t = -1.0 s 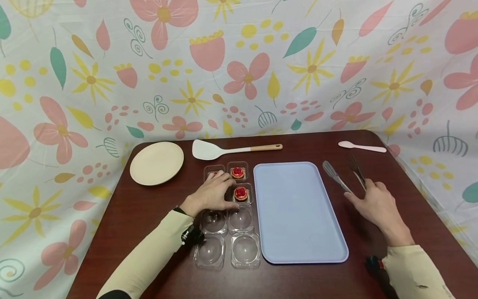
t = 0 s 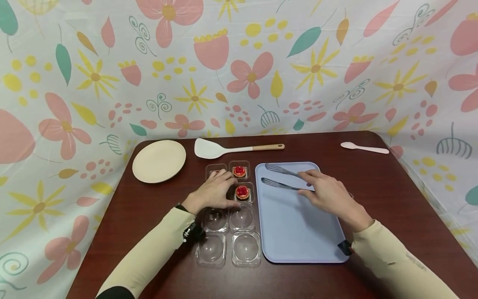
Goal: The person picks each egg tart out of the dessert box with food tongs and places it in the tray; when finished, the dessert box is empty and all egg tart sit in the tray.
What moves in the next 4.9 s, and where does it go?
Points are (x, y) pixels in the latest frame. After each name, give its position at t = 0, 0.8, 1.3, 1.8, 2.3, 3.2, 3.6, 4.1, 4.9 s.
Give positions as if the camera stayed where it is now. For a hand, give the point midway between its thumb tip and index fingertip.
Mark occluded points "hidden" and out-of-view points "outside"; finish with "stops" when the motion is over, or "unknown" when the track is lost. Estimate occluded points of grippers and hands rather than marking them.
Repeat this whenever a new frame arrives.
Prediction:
metal food tongs: (297, 182) (274, 189) (269, 191) (266, 190) (265, 191) (267, 189) (273, 188) (289, 184) (307, 185)
egg tart with red topping: (242, 192) (242, 192) (242, 192) (242, 192) (242, 191) (242, 189) (246, 185) (261, 177) (279, 176)
right hand: (305, 183) (282, 191) (277, 192) (274, 191) (274, 192) (276, 191) (281, 189) (295, 185) (313, 188)

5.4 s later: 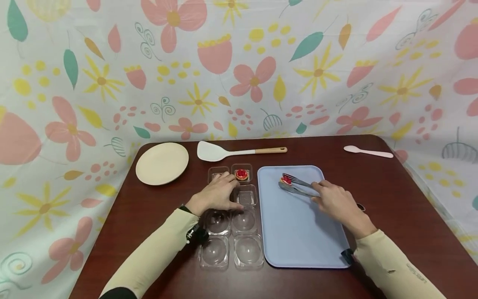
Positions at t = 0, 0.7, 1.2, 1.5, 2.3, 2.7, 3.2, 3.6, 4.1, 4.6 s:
metal food tongs: (313, 189) (312, 190) (304, 185) (295, 181) (278, 173) (272, 171) (268, 172) (266, 172) stops
left hand: (249, 197) (249, 198) (249, 197) (248, 195) (245, 176) (244, 172) stops
right hand: (320, 193) (319, 193) (311, 188) (302, 182) (286, 174) (279, 172) (274, 172) (272, 171) stops

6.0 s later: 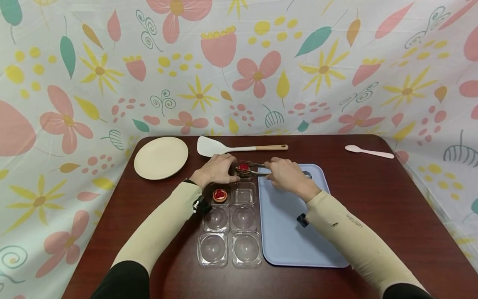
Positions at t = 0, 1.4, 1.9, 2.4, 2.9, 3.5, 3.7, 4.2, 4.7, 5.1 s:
metal food tongs: (267, 169) (292, 169) (304, 171) (314, 176) (319, 178) (319, 179) (318, 179) (314, 176) (301, 174) (292, 174)
egg tart with red topping: (243, 168) (267, 161) (279, 162) (289, 167) (293, 170) (290, 173) stops
right hand: (273, 171) (299, 171) (311, 173) (321, 178) (325, 180) (325, 180) (325, 180) (320, 177) (307, 176) (296, 176)

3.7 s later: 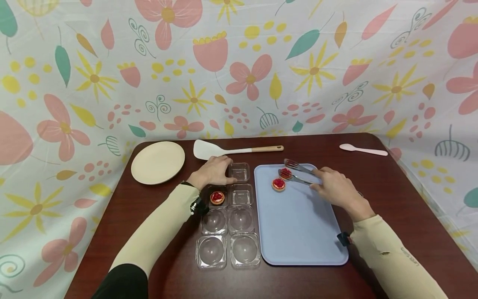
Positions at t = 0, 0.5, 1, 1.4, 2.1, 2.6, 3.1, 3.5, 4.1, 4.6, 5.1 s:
metal food tongs: (313, 178) (308, 175) (296, 174) (286, 174) (265, 178) (251, 184) (244, 188) (241, 190) stops
left hand: (242, 172) (242, 171) (241, 171) (236, 175) (227, 183) (221, 190) (219, 193) stops
right hand: (320, 179) (314, 176) (301, 175) (291, 176) (271, 178) (257, 184) (250, 188) stops

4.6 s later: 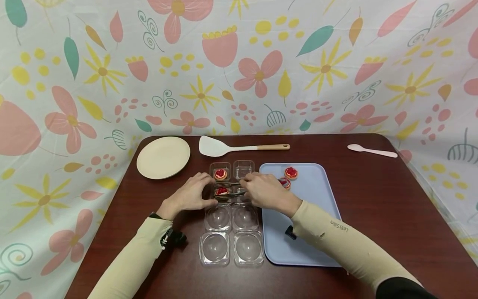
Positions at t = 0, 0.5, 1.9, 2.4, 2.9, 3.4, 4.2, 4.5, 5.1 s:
metal food tongs: (243, 189) (245, 188) (276, 179) (292, 183) (305, 190) (317, 196) (325, 202) (324, 203) (324, 206)
egg tart with red topping: (222, 192) (223, 191) (248, 177) (264, 179) (277, 183) (288, 188) (297, 194) (297, 196) (294, 200)
right hand: (254, 191) (254, 190) (281, 180) (296, 183) (312, 190) (323, 198) (331, 205) stops

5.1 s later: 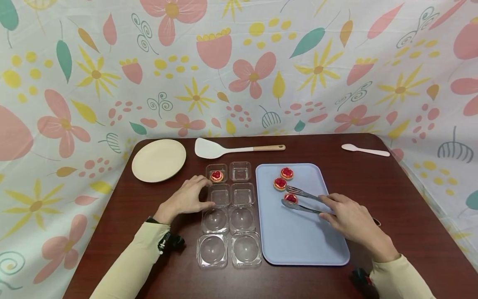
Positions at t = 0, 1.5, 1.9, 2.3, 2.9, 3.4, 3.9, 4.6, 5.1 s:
metal food tongs: (320, 205) (289, 185) (273, 179) (261, 174) (245, 169) (240, 169) (239, 169) stops
right hand: (327, 207) (293, 186) (280, 180) (269, 174) (252, 169) (247, 169) (246, 170) stops

